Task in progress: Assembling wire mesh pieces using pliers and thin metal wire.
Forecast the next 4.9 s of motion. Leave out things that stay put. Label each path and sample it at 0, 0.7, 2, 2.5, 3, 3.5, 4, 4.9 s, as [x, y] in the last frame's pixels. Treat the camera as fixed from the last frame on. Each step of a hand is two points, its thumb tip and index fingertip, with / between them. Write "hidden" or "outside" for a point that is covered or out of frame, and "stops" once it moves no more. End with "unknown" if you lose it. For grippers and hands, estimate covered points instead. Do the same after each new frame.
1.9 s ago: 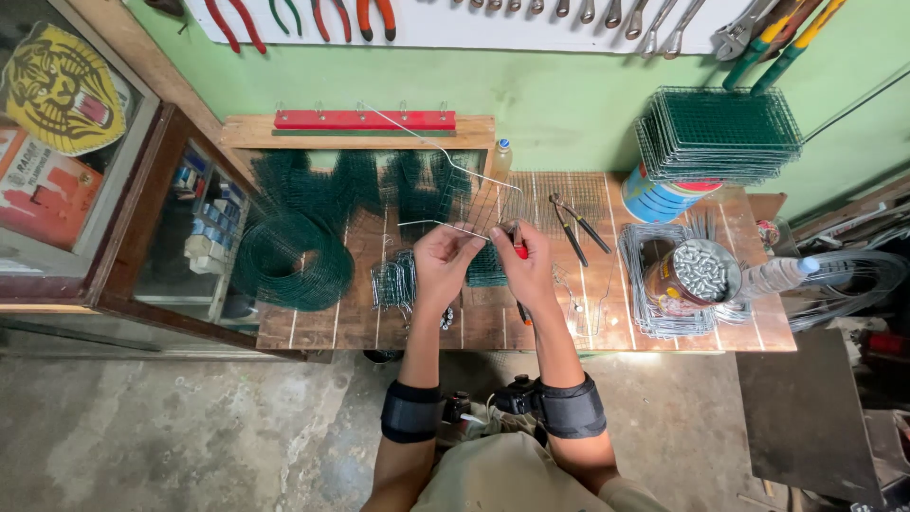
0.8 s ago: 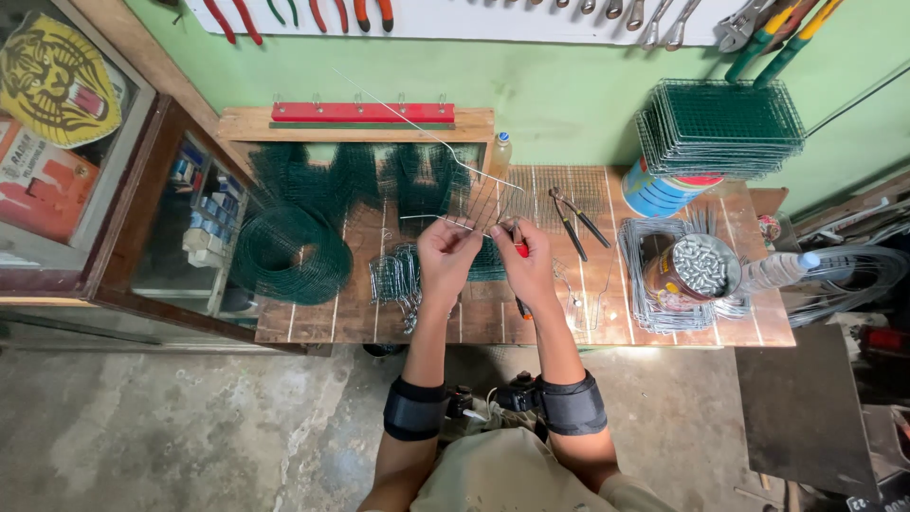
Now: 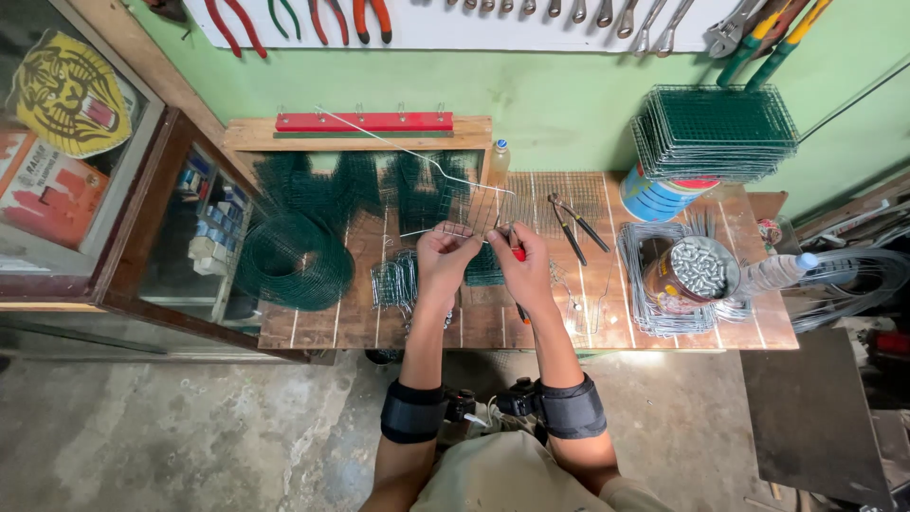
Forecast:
wire mesh piece with bent wire frame: [481, 210] [482, 207] [480, 240] [476, 245] [477, 231] [483, 227] [477, 227] [488, 211]
red-handled pliers: [518, 249] [521, 247] [534, 235] [538, 240] [546, 243] [545, 251] [541, 241] [539, 238]
left hand: [479, 238]/[471, 236] [478, 237]/[474, 233] [465, 244]/[461, 221] [455, 229]/[457, 217] [478, 236]/[446, 190] [481, 243]/[468, 204] [462, 235]/[453, 208] [481, 222]/[464, 191]
right hand: [490, 235]/[515, 253] [496, 234]/[517, 253] [513, 225]/[511, 213] [519, 234]/[516, 244] [524, 233]/[523, 243] [519, 237]/[519, 241] [532, 227]/[521, 232] [516, 228]/[531, 249]

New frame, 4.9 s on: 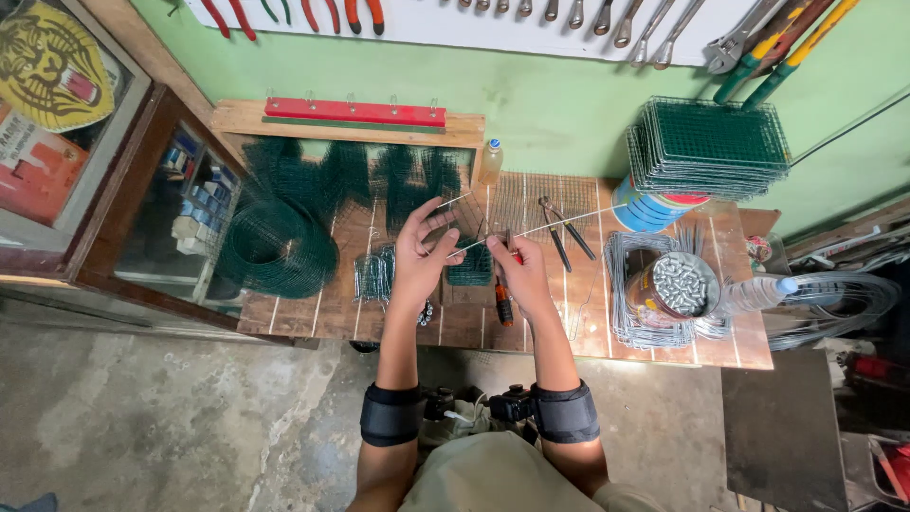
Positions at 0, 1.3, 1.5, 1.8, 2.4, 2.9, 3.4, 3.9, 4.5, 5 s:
wire mesh piece with bent wire frame: [464, 222] [498, 212] [498, 215] [500, 217] [500, 218] [495, 219] [492, 223] [486, 226] [494, 216] [492, 216]
red-handled pliers: [513, 252] [557, 255] [558, 258] [561, 259] [565, 249] [563, 252] [560, 254] stops
left hand: [455, 234]/[440, 200] [487, 248]/[479, 209] [487, 253]/[479, 215] [489, 255]/[482, 217] [497, 264]/[486, 220] [488, 258]/[478, 224] [484, 258]/[476, 225] [479, 255]/[473, 228] [492, 257]/[484, 223] [484, 246]/[477, 225]
right hand: [491, 241]/[505, 263] [560, 230]/[539, 235] [561, 232]/[543, 239] [567, 234]/[545, 241] [548, 238]/[541, 239] [541, 242]/[535, 241] [535, 246]/[530, 245] [531, 247]/[527, 249] [538, 240]/[531, 241] [531, 246]/[528, 244]

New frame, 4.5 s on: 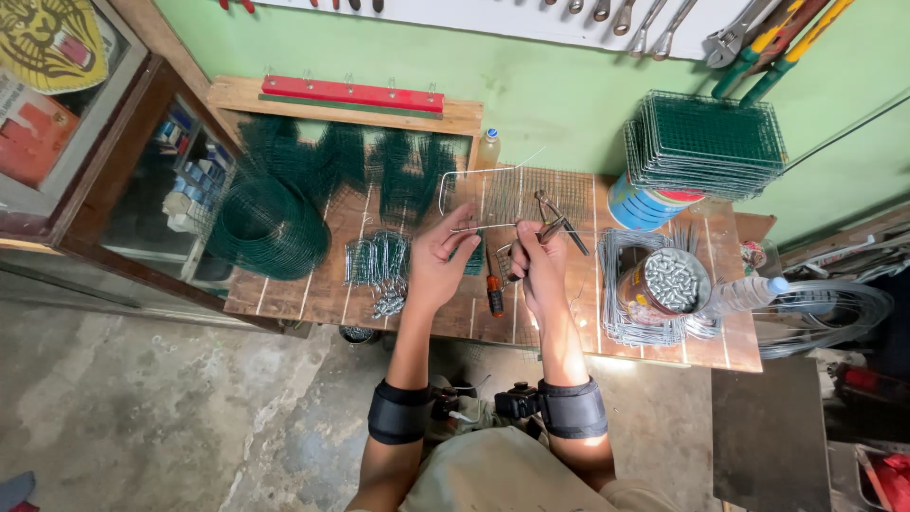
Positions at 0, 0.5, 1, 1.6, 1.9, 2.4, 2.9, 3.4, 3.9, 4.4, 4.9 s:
wire mesh piece with bent wire frame: [479, 199] [477, 198] [469, 204] [456, 203] [451, 203] [463, 195] [462, 195] [456, 199] [460, 198] [458, 200] [467, 192]
red-handled pliers: [542, 238] [540, 238] [532, 242] [521, 241] [519, 240] [525, 236] stops
left hand: [476, 241]/[469, 206] [468, 229]/[461, 207] [458, 233]/[456, 210] [456, 232]/[448, 209] [455, 232]/[451, 205] [479, 236]/[467, 198] [479, 231]/[467, 200] [475, 227]/[469, 207] [478, 229]/[472, 209] [475, 227]/[470, 204] [490, 233]/[476, 194]
right hand: [524, 226]/[517, 227] [515, 231]/[512, 229] [508, 233]/[504, 233] [500, 230]/[497, 233] [496, 228]/[494, 231] [506, 224]/[502, 227] [506, 225]/[500, 222] [501, 230]/[495, 226] [504, 229]/[496, 227] [502, 230]/[495, 229] [510, 224]/[505, 225]

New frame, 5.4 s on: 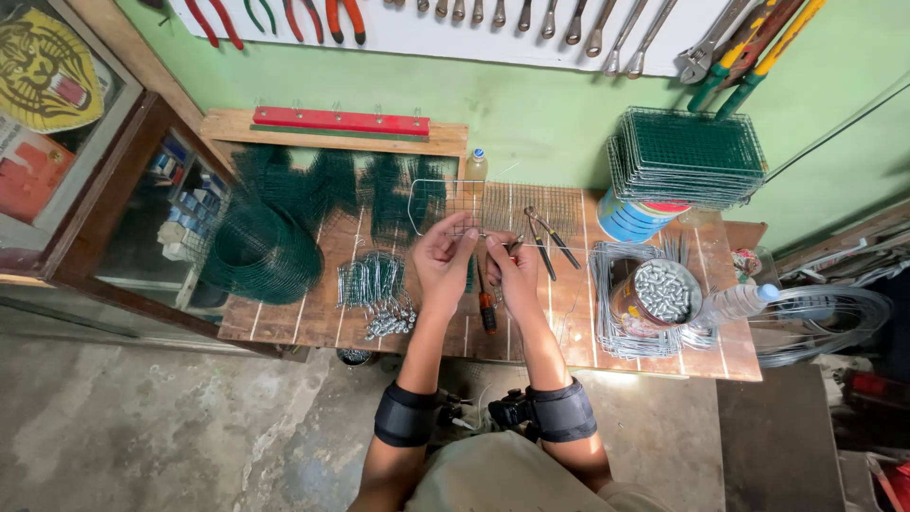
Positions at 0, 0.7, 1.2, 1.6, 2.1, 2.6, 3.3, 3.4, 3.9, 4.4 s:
wire mesh piece with bent wire frame: [448, 206] [443, 211] [450, 223] [439, 237] [440, 239] [406, 244] [408, 266] [407, 270] [414, 270] [413, 264]
red-handled pliers: [509, 252] [505, 250] [516, 252] [502, 254] [499, 256] [517, 299] [526, 302] [526, 299] [522, 310] [522, 310]
left hand: [473, 235]/[466, 214] [468, 237]/[463, 219] [436, 231]/[393, 191] [421, 233]/[430, 201] [422, 233]/[432, 206] [381, 245]/[387, 230] [390, 248]/[396, 231] [392, 248]/[395, 245] [411, 248]/[405, 233] [417, 247]/[418, 230]
right hand: [491, 241]/[486, 245] [487, 243]/[479, 242] [500, 239]/[501, 245] [487, 245]/[485, 251] [485, 247]/[477, 245] [514, 280]/[517, 289] [511, 306]/[529, 293] [507, 302]/[525, 288] [473, 315]/[488, 291] [476, 316]/[492, 303]

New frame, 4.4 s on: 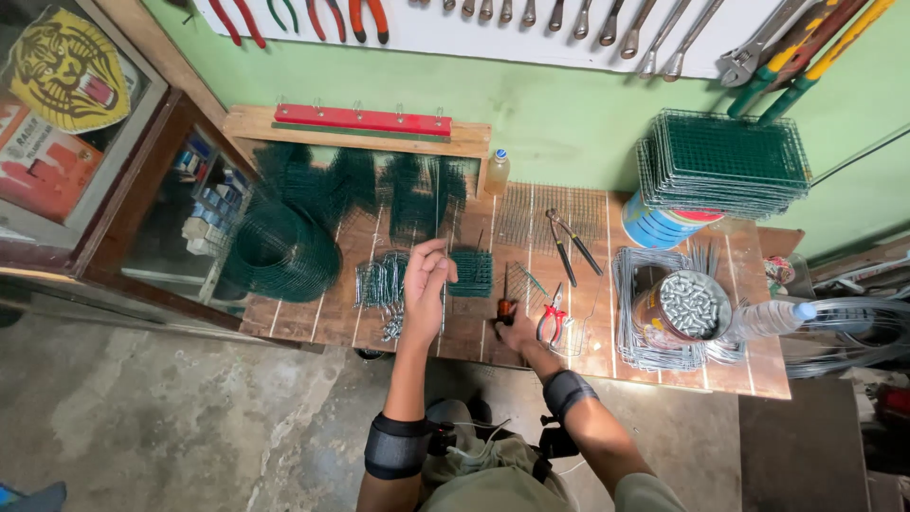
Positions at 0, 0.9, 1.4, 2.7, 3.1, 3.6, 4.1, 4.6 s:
wire mesh piece with bent wire frame: [439, 279] [412, 254] [412, 251] [401, 254] [402, 253] [405, 265] stops
orange and black screwdriver: [506, 309] [522, 279] [466, 283] [419, 287] [397, 296] [427, 313] [430, 309] [430, 304]
left hand: [444, 262]/[446, 244] [415, 246]/[423, 226] [414, 244]/[424, 227] [408, 252]/[418, 232] [405, 251]/[416, 232] [414, 259]/[426, 242] [408, 261]/[421, 248] [406, 264]/[419, 251]
right hand: [497, 323]/[514, 310] [539, 288]/[547, 281] [520, 307]/[509, 270] [521, 298]/[497, 254] [506, 306]/[483, 267] [502, 295]/[474, 273] [494, 291]/[468, 271] [489, 298]/[468, 269]

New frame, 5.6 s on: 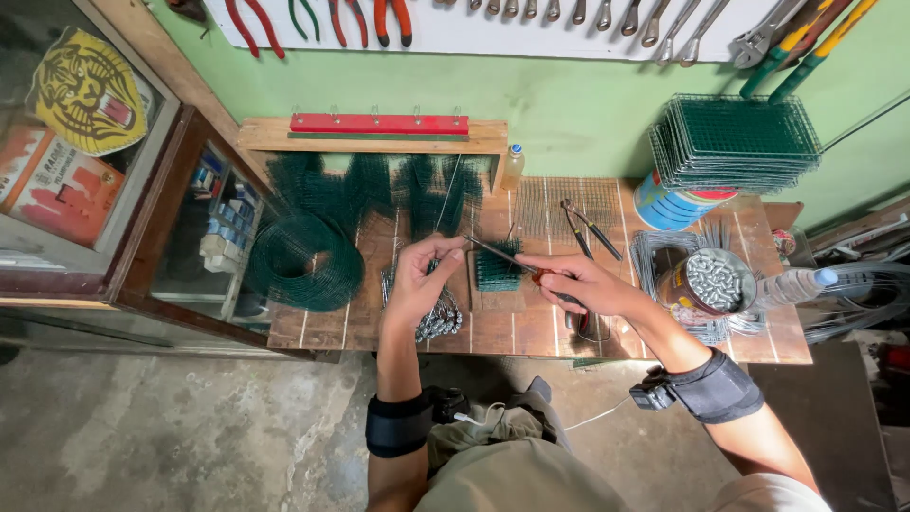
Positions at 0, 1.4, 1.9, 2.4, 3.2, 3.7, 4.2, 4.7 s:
wire mesh piece with bent wire frame: [449, 256] [438, 256] [443, 256] [456, 265] [450, 266] [456, 270] [435, 268] [441, 259]
orange and black screwdriver: [552, 282] [536, 282] [534, 288] [547, 282] [558, 269] [559, 275] [561, 277] [533, 300]
right hand: [544, 282]/[516, 257] [522, 286]/[501, 256] [525, 306]/[501, 256] [539, 285]/[513, 254] [549, 278]/[527, 256] [550, 293]/[522, 257] [554, 280]/[557, 248] [530, 314]/[532, 293]

